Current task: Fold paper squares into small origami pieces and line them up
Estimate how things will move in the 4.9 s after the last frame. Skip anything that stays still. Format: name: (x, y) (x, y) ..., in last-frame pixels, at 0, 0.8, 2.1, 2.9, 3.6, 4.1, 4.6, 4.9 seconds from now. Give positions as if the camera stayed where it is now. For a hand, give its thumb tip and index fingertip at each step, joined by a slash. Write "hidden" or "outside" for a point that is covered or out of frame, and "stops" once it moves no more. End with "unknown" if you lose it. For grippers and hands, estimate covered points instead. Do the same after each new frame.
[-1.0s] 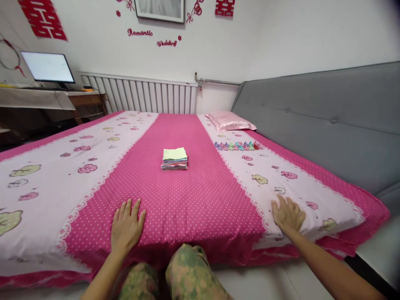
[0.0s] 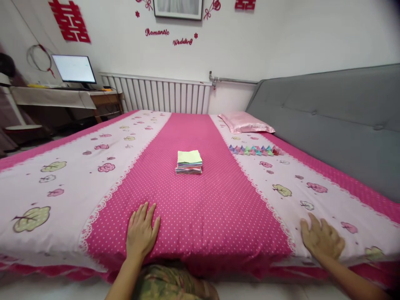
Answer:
pale yellow paper square: (189, 156) (189, 156) (189, 156) (189, 155) (198, 151) (229, 177) (228, 177) (226, 180)
left hand: (158, 218)/(154, 204) (158, 215)/(152, 202) (203, 164)/(192, 158) (197, 160)/(195, 161) (203, 152)/(200, 154) (248, 192)/(241, 191) (228, 182)/(227, 173) (226, 184)/(224, 175)
right hand: (304, 219)/(311, 214) (309, 218)/(313, 212) (244, 167)/(241, 168) (245, 167)/(241, 169) (244, 168)/(240, 169) (245, 166)/(241, 168) (227, 178)/(226, 165) (224, 183)/(223, 173)

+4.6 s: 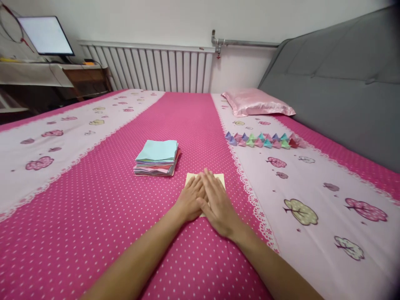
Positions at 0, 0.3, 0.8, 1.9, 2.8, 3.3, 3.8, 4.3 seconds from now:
pale yellow paper square: (205, 192) (204, 193) (203, 195) (210, 189) (208, 190) (208, 185) (224, 184) (215, 192)
left hand: (209, 195)/(211, 179) (207, 197)/(207, 182) (202, 193)/(193, 178) (198, 191)/(200, 179) (199, 193)/(199, 179) (201, 183)/(196, 173) (211, 200)/(215, 199) (199, 182)/(202, 175)
right hand: (201, 197)/(203, 172) (200, 198)/(205, 179) (207, 191)/(216, 178) (231, 178)/(241, 165) (205, 185)/(214, 172) (226, 186)/(229, 185) (237, 176)/(238, 172) (235, 175)/(237, 165)

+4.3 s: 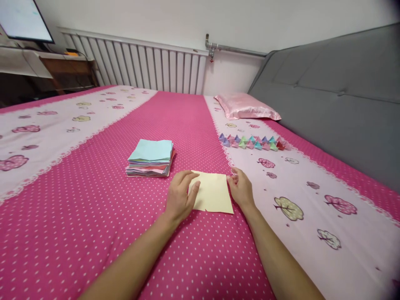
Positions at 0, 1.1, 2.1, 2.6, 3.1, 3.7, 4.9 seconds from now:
pale yellow paper square: (212, 193) (209, 193) (213, 189) (211, 187) (212, 183) (212, 176) (207, 185)
left hand: (197, 182)/(199, 176) (186, 183)/(191, 174) (196, 190)/(200, 180) (200, 192)/(203, 181) (202, 193)/(202, 180) (200, 186)/(203, 185) (188, 182)/(185, 172)
right hand: (230, 175)/(231, 166) (231, 181)/(231, 171) (223, 195)/(221, 185) (223, 193)/(222, 185) (222, 193)/(222, 184) (220, 184)/(219, 184) (216, 188)/(221, 176)

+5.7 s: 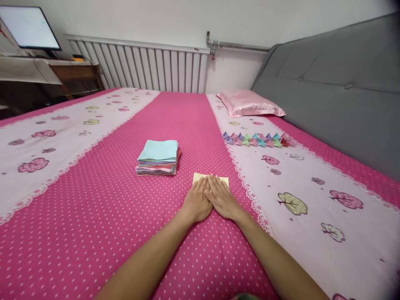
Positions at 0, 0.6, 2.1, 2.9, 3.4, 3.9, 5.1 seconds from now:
pale yellow paper square: (211, 182) (210, 183) (204, 188) (209, 179) (212, 184) (217, 199) (209, 195)
left hand: (213, 198)/(212, 182) (211, 198)/(192, 177) (200, 180)/(204, 178) (206, 185)/(216, 180) (212, 192)/(217, 190) (214, 199)/(219, 196) (205, 186)/(211, 183)
right hand: (205, 193)/(207, 178) (210, 195)/(219, 177) (216, 194)/(208, 190) (215, 188)/(212, 184) (217, 186)/(220, 179) (215, 189)/(213, 183) (211, 198)/(207, 195)

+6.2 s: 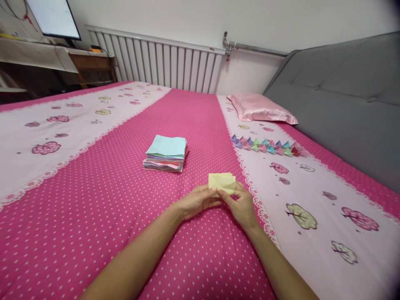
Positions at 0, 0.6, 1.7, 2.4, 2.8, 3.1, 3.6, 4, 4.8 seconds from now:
pale yellow paper square: (222, 182) (222, 183) (225, 202) (225, 195) stops
left hand: (219, 189)/(229, 186) (218, 188)/(230, 190) (223, 200)/(227, 208) (222, 193)/(218, 199) (221, 191)/(215, 197) (222, 194)/(215, 199) (224, 195)/(218, 199) (224, 198)/(217, 198) (218, 186)/(215, 193)
right hand: (220, 191)/(217, 191) (220, 191)/(216, 190) (222, 195)/(220, 189) (227, 185)/(225, 187) (227, 185)/(226, 187) (227, 187)/(226, 186) (230, 183)/(229, 183) stops

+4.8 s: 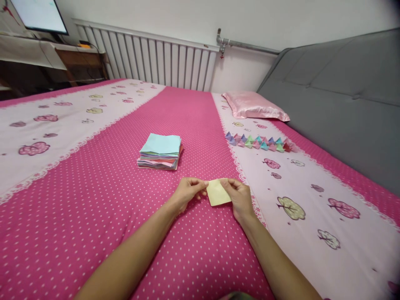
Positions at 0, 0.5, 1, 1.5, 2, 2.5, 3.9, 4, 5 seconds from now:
pale yellow paper square: (219, 192) (221, 192) (222, 194) (217, 195) (214, 180) (214, 180) (205, 175) (205, 175) (207, 171)
left hand: (211, 182)/(208, 190) (212, 183)/(210, 193) (212, 189)/(209, 193) (219, 196)/(218, 200) (214, 187)/(216, 192) (213, 187)/(216, 191) (198, 170)/(207, 166) (199, 171)/(208, 166) (212, 185)/(218, 178)
right hand: (222, 180)/(221, 180) (225, 178)/(224, 180) (225, 179)/(222, 180) (221, 181)/(217, 180) (219, 184)/(221, 171) (220, 185)/(219, 174) (221, 188)/(214, 187) (218, 189)/(212, 185) (219, 184)/(216, 182)

